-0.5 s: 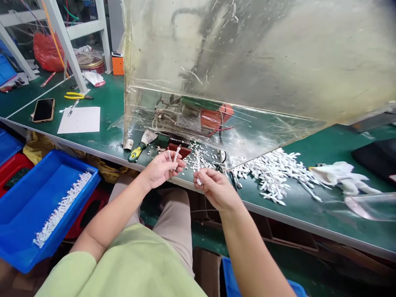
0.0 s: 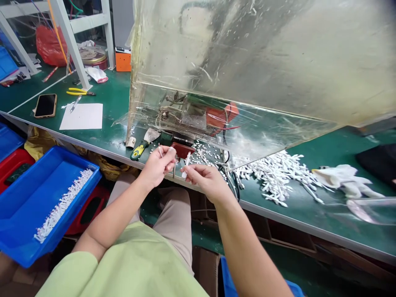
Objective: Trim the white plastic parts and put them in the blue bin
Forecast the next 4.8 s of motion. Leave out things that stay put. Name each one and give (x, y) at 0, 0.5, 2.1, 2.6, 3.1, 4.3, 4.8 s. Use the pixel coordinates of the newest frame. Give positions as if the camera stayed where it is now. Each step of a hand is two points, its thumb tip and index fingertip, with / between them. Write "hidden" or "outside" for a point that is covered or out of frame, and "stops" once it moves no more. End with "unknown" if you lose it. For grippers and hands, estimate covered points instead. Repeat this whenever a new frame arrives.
bunch of white plastic parts: (167, 156) (154, 155) hidden hidden (172, 152) (147, 160) (139, 153)
white plastic part: (186, 164) (182, 149) hidden hidden hidden hidden hidden
white plastic part: hidden hidden hidden (303, 139) (237, 142) (190, 148) (194, 146)
left hand: (179, 151)/(171, 156) (163, 147)/(157, 153) unknown
right hand: (184, 167)/(181, 173) (180, 146)/(179, 152) (273, 142)/(269, 141) (286, 143)/(261, 143) (221, 147)/(214, 153) (187, 144)/(190, 151) (228, 158)/(228, 163)

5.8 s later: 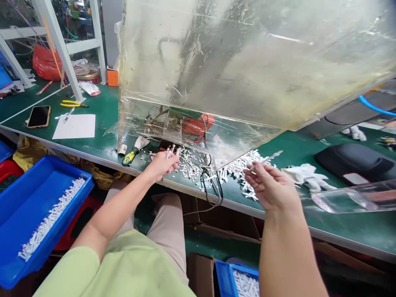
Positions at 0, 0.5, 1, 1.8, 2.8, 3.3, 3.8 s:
bunch of white plastic parts: (170, 153) (150, 160) (145, 161) (143, 155) (149, 158) (143, 157) (137, 159)
white plastic part: (178, 154) (158, 157) (153, 157) hidden hidden hidden hidden
white plastic part: (267, 159) (176, 159) (172, 155) (176, 152) (158, 155) hidden hidden
white plastic part: hidden hidden hidden hidden (180, 166) (165, 159) (163, 153)
left hand: (182, 159)/(180, 165) (165, 160)/(164, 164) (159, 160)/(159, 164) (158, 153)/(156, 160) (170, 160)/(166, 161) (160, 157)/(159, 153) (154, 157)/(152, 156)
right hand: (250, 162)/(253, 166) (176, 158)/(175, 165) (172, 154)/(173, 158) (229, 174)/(233, 179) (178, 170)/(178, 176) (163, 160)/(163, 166) (159, 150)/(161, 155)

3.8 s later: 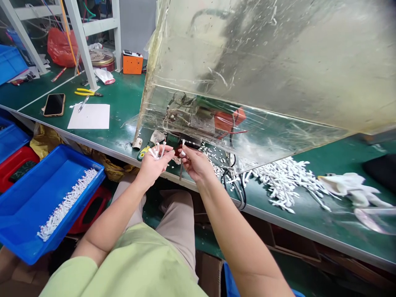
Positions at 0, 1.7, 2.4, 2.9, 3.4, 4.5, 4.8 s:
bunch of white plastic parts: (155, 153) (171, 149) (167, 153) (154, 152) (154, 150) (177, 146) (171, 150)
white plastic part: hidden hidden (183, 160) (183, 149) (183, 148) stops
white plastic part: hidden hidden hidden hidden hidden (310, 158) (226, 161)
left hand: (176, 152)/(172, 151) (185, 156)/(183, 162) (187, 156)/(181, 157) (173, 152)/(167, 155) (174, 151)/(167, 154) (187, 149)/(185, 153) (190, 155)/(186, 160)

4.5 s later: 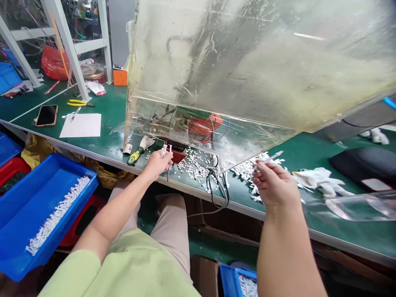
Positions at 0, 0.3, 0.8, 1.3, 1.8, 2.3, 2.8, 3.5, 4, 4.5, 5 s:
bunch of white plastic parts: (164, 152) (156, 155) (141, 156) (140, 156) (132, 151) (154, 154) (161, 154) (144, 155) (145, 156) (144, 152) (159, 152)
white plastic part: (171, 152) (169, 152) (154, 149) (152, 150) hidden hidden hidden hidden hidden hidden hidden
white plastic part: (271, 158) (204, 163) (170, 153) (171, 153) (174, 152) (174, 152) (172, 150) (155, 149) (156, 150) hidden hidden
white plastic part: hidden hidden hidden hidden hidden hidden (211, 167) (175, 155) stops
left hand: (172, 154)/(171, 158) (173, 159)/(170, 164) (157, 156)/(156, 160) (156, 156)/(156, 160) (149, 151)/(144, 155) (168, 153)/(166, 157) (175, 157)/(171, 162) (160, 157)/(158, 161) (161, 157)/(159, 160) (161, 152)/(155, 155) (173, 154)/(168, 157)
right hand: (254, 164)/(255, 164) (204, 167)/(200, 171) (170, 151)/(169, 157) (171, 150)/(171, 153) (221, 172)/(223, 176) (233, 175)/(236, 178) (210, 170)/(205, 172) (174, 151)/(174, 157) (174, 150)/(175, 158) (231, 173)/(233, 175) (222, 175)/(228, 178)

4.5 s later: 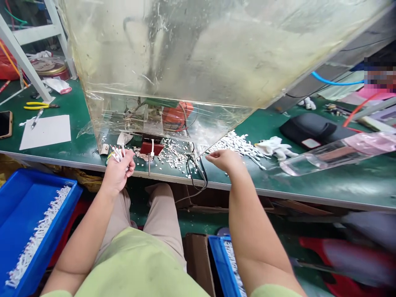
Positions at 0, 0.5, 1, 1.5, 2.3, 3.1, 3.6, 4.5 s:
bunch of white plastic parts: (118, 154) (136, 151) (145, 155) (125, 155) (121, 156) (145, 153) (151, 155) (118, 159)
white plastic part: (153, 148) (153, 148) (158, 151) (137, 149) (133, 146) hidden hidden hidden
white plastic part: hidden hidden (201, 160) (159, 152) (160, 151) (159, 151) (164, 154) hidden
white plastic part: hidden hidden hidden hidden hidden hidden (206, 158) (144, 152)
left hand: (135, 151)/(131, 155) (149, 151)/(145, 154) (159, 155)/(153, 160) (140, 154)/(140, 160) (136, 154)/(135, 157) (154, 154)/(154, 158) (164, 161)/(162, 164) (132, 158)/(129, 158)
right hand: (206, 157)/(208, 159) (198, 161)/(204, 163) (201, 158)/(200, 161) (157, 152)/(161, 158) (162, 150)/(163, 157) unknown

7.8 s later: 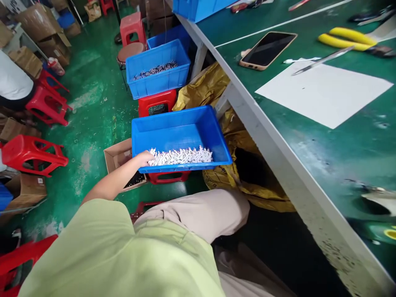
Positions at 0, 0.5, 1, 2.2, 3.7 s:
scraper with yellow-green handle: (381, 227) (381, 227) outside outside outside

